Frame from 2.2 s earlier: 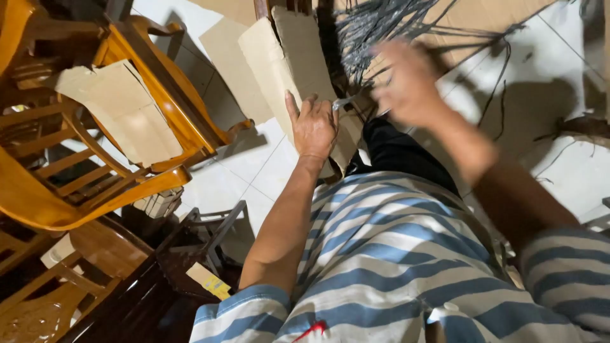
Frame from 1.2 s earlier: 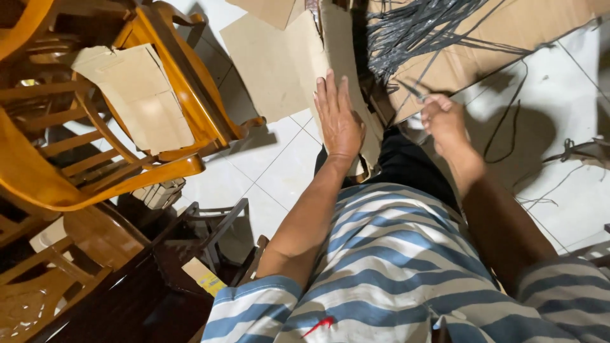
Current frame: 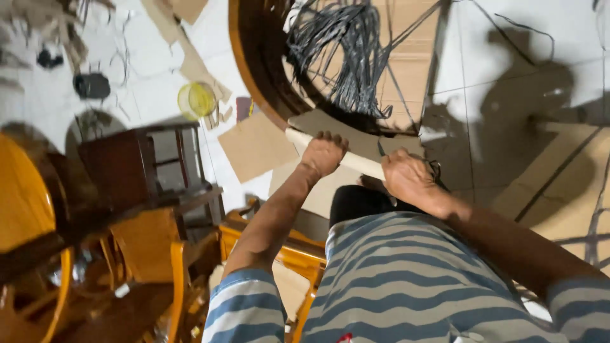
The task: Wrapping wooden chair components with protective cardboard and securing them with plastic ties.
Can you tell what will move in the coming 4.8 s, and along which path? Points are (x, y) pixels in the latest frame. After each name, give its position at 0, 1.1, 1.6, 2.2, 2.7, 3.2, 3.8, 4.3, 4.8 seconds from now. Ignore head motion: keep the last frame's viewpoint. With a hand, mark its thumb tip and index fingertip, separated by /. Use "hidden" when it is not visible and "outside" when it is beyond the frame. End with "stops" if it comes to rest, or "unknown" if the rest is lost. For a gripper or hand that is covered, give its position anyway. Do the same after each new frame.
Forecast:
long folded pale cardboard piece: (351, 145) (360, 130) (372, 135) (371, 139) (374, 143) (364, 147) (337, 128) (363, 157) (374, 166)
dark grey plastic tie strip: (383, 150) (376, 135) (409, 184) (369, 216) hidden hidden (387, 187) hidden hidden
left hand: (339, 158)/(343, 145) (337, 142)/(336, 131) (343, 157)/(366, 136) (346, 151)/(379, 140) (369, 139)/(378, 143) (354, 128)/(372, 134) (364, 126)/(371, 125) (375, 129)/(365, 132) (383, 130)/(378, 130)
right hand: (384, 177)/(389, 169) (377, 171)/(384, 147) (413, 202)/(405, 198) (356, 236)/(367, 232) (378, 147)/(381, 161) (378, 153)/(384, 164) (369, 190)/(370, 192) (373, 151)/(364, 149) (360, 154)/(352, 156)

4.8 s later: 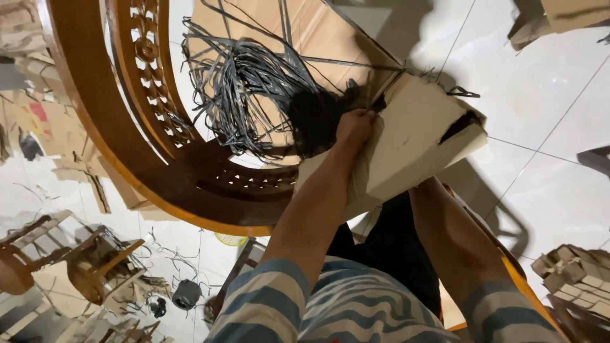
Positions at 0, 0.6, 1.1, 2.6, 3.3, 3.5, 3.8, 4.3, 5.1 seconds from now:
long folded pale cardboard piece: (405, 143) (395, 133) (386, 134) (360, 167) (355, 184) (362, 175) (363, 181) (363, 177) (360, 186)
dark grey plastic tie strip: hidden (417, 185) (372, 108) (399, 138) (422, 189) (435, 184) (447, 185) (408, 171) (403, 168)
left hand: (373, 111)/(369, 113) (376, 105)/(372, 103) (364, 118)/(370, 116) (412, 162)/(410, 165) (404, 172)/(412, 154) (407, 161)/(412, 154) (417, 164)/(396, 176) (419, 161)/(405, 171) (404, 155)/(407, 155)
right hand: (381, 148)/(378, 156) (415, 195)/(421, 177) (403, 189)/(387, 157) (412, 162)/(416, 157) (458, 205)/(454, 213) (484, 212)/(476, 219) (542, 206)/(527, 214) (393, 191)/(419, 162) (402, 162)/(410, 166)

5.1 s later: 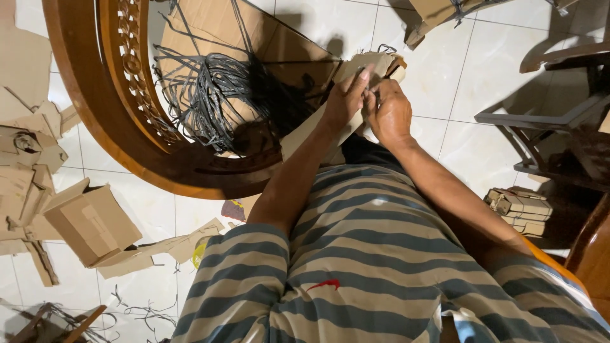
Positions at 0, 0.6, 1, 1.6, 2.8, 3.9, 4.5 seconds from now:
dark grey plastic tie strip: (370, 93) (368, 95) (377, 97) (381, 99) (380, 89) stops
left hand: (370, 71)/(370, 83) (362, 98)/(353, 78) (372, 98)/(372, 93) (359, 89)/(359, 99) (378, 90)/(374, 98) (375, 90)/(368, 77) (371, 96)/(363, 77)
right hand: (368, 93)/(374, 95) (378, 104)/(379, 105) (385, 98)/(375, 99) (408, 109)/(406, 115) (389, 85)/(382, 91) (382, 88)/(385, 92) (378, 95)/(378, 91)

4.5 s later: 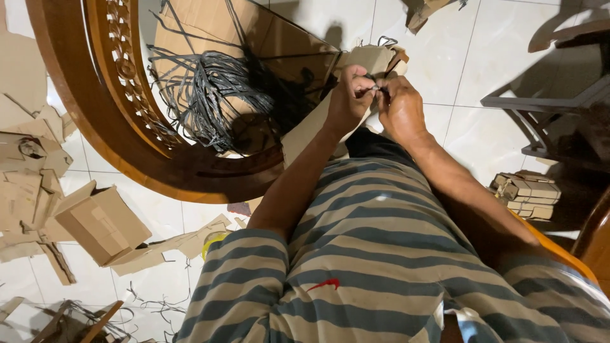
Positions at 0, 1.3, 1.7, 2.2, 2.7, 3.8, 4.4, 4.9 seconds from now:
left hand: (372, 93)/(363, 74) (362, 92)/(361, 94) (341, 136)/(335, 121) (293, 181)/(292, 156) (294, 193)/(288, 158) (285, 180)/(288, 157) (279, 184)/(287, 161) (282, 177)/(286, 155)
right hand: (379, 92)/(380, 87) (394, 84)/(400, 93) (419, 111)/(419, 109) (378, 172)/(378, 175) (352, 210)/(354, 209) (290, 260)/(291, 259) (254, 266)/(257, 264) (257, 248)/(260, 246)

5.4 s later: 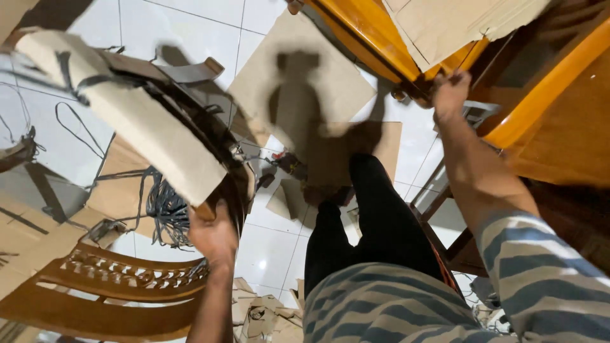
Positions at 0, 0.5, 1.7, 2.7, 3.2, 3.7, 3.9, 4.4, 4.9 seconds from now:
creased brown cardboard sheet with slit: (462, 24) (466, 15) (239, 238) (222, 223) (215, 290) (231, 236) (230, 221) (236, 203) (230, 207)
left hand: (226, 203)/(210, 200) (222, 204)/(217, 219) (167, 279)/(176, 248) (185, 287)/(158, 284) (189, 292)/(186, 263) (188, 319)/(202, 267) (198, 312)/(205, 264) (214, 303)/(211, 248) (200, 277)/(216, 231)
right hand: (438, 78)/(449, 74) (442, 40)/(447, 53) outside (218, 231)/(204, 219) (209, 307)/(203, 289) (190, 226)/(174, 212) (193, 189)/(181, 191) (196, 166)/(194, 172) (181, 214)/(178, 192)

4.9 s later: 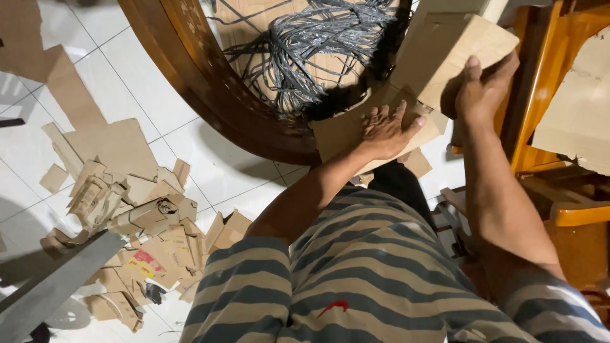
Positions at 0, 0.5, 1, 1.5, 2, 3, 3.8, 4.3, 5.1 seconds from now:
left hand: (420, 116)/(401, 100) (401, 82)/(385, 86) (398, 76)/(390, 83) (404, 81)/(400, 77) (430, 78)/(412, 66) (396, 86)/(396, 88) (395, 150)/(381, 114) (395, 141)/(377, 131) (381, 151)/(365, 146)
right hand: (475, 59)/(505, 43) (470, 74)/(506, 29) (460, 74)/(511, 30) (466, 56)/(497, 30) (460, 65)/(508, 22) (457, 58)/(494, 28) (457, 64)/(493, 32) (375, 134)/(381, 125) (322, 85)/(326, 79)

